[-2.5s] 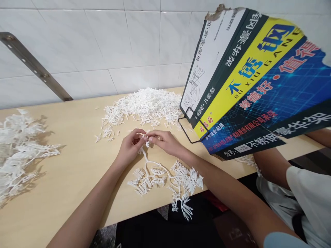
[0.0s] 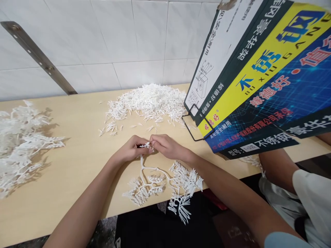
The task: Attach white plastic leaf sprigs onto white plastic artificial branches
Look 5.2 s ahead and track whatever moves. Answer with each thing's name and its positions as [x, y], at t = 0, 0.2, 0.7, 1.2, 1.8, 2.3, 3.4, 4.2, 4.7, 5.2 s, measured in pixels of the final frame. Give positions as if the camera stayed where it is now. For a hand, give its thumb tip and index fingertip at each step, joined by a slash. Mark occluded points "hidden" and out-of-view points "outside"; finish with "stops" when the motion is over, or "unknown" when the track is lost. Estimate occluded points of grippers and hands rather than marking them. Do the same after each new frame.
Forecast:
white plastic branch: [164, 176] [167, 177] [168, 172] [168, 171] [166, 175] [165, 173] [166, 173] [168, 170] [168, 162] [167, 163]
left hand: [153, 151]/[143, 156] [154, 148]/[146, 154] [154, 140]/[144, 146] [154, 140]/[142, 146] [154, 148]/[154, 151] [151, 141]/[149, 145] [155, 144]/[147, 151] [151, 131]/[150, 134] [149, 133]/[145, 125] [153, 139]/[151, 133]
right hand: [152, 143]/[154, 149] [156, 134]/[154, 134] [151, 139]/[150, 138] [152, 139]/[153, 141] [151, 140]/[155, 148] [160, 127]/[157, 123] [153, 143]/[155, 147] [147, 148]/[152, 152] [152, 135]/[156, 143] [155, 135]/[154, 128]

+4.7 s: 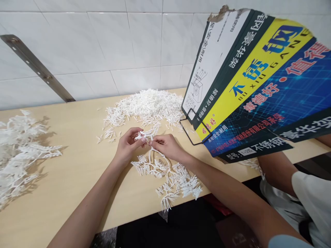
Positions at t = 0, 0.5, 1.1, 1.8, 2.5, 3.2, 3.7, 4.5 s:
white plastic branch: [167, 167] [166, 168] [165, 171] [172, 179] [168, 188] [165, 187] [166, 189] [166, 185]
left hand: [147, 138]/[143, 130] [152, 144]/[149, 138] [149, 141]/[149, 143] [153, 148]/[150, 156] [148, 139]/[151, 145] [147, 138]/[148, 138] [153, 149]/[148, 156] [155, 145]/[156, 141]
right hand: [150, 141]/[154, 148] [153, 140]/[152, 133] [154, 137]/[155, 137] [151, 150]/[155, 150] [149, 140]/[153, 144] [150, 139]/[152, 144] [151, 141]/[154, 148] [152, 135]/[153, 138]

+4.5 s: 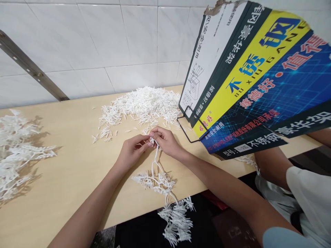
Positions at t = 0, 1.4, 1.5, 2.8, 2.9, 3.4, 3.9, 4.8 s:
left hand: [152, 143]/[153, 139] [151, 144]/[152, 147] [151, 145]/[151, 147] [141, 136]/[140, 142] [141, 134]/[141, 132] [152, 148]/[148, 155] [150, 142]/[150, 147] [137, 134]/[137, 124]
right hand: [148, 133]/[150, 136] [151, 136]/[151, 138] [151, 136]/[151, 138] [148, 145]/[154, 149] [147, 139]/[153, 144] [147, 143]/[153, 147] [146, 136]/[155, 142] [149, 132]/[154, 139]

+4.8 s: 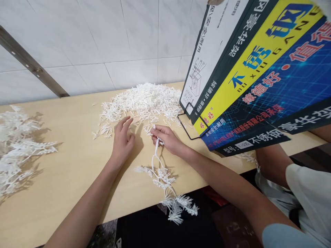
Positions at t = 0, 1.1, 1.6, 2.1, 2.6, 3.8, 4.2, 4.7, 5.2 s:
white plastic branch: [164, 178] [148, 167] [151, 175] [151, 173] [152, 183] [157, 188] [157, 189] [160, 183] [160, 184]
left hand: [137, 131]/[137, 121] [146, 134]/[144, 136] [152, 146]/[148, 148] [149, 136]/[147, 142] [153, 152]/[144, 158] [156, 157]/[145, 163] [154, 153]/[148, 160] [154, 159]/[146, 164] [153, 147]/[147, 155]
right hand: [149, 129]/[154, 136] [151, 134]/[150, 134] [150, 141]/[155, 145] [149, 131]/[147, 133] [152, 134]/[152, 129] [150, 135]/[146, 132] [144, 145]/[154, 149] [149, 136]/[149, 138] [147, 140]/[150, 144]

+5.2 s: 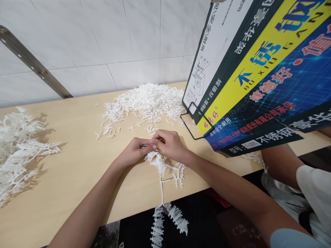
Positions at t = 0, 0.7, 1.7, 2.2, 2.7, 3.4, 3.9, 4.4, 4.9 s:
white plastic branch: [164, 185] [162, 198] [162, 181] [163, 177] [163, 177] [163, 177] [166, 179] [164, 179] [159, 174]
left hand: [157, 147]/[150, 156] [153, 178]/[155, 179] [155, 144]/[152, 136] [156, 142]/[153, 147] [154, 146]/[151, 151] [156, 145]/[153, 151] [156, 144]/[154, 150] [155, 145]/[158, 149] [142, 128]/[146, 133]
right hand: [150, 140]/[154, 144] [161, 131]/[154, 129] [152, 138]/[152, 144] [156, 129]/[158, 136] [167, 117]/[166, 121] [163, 120]/[165, 129] [152, 137]/[154, 142] [161, 122]/[157, 119] [150, 140]/[150, 140]

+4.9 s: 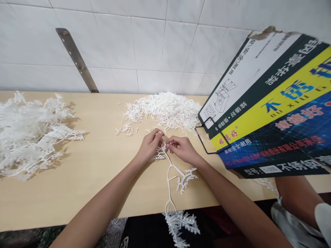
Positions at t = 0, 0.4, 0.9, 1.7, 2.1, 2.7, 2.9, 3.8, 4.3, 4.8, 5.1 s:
white plastic branch: [172, 179] [177, 177] [176, 176] [178, 183] [175, 178] [177, 182] [175, 180] [176, 183] [173, 185] [166, 190] [172, 183]
left hand: [163, 132]/[164, 137] [174, 144]/[172, 144] [174, 140]/[172, 144] [176, 147]/[172, 151] [171, 142]/[167, 147] [175, 148]/[172, 146] [174, 145]/[167, 136] [174, 152]/[168, 154] [174, 152]/[168, 155] [173, 156]/[170, 157] [170, 140]/[164, 142]
right hand: [166, 144]/[166, 145] [175, 136]/[175, 138] [174, 137]/[173, 139] [176, 141]/[179, 149] [171, 139]/[171, 143] [173, 137]/[170, 132] [171, 140]/[168, 140] [172, 139]/[175, 147] [170, 142]/[170, 145] [173, 139]/[171, 138] [166, 149]/[165, 153]

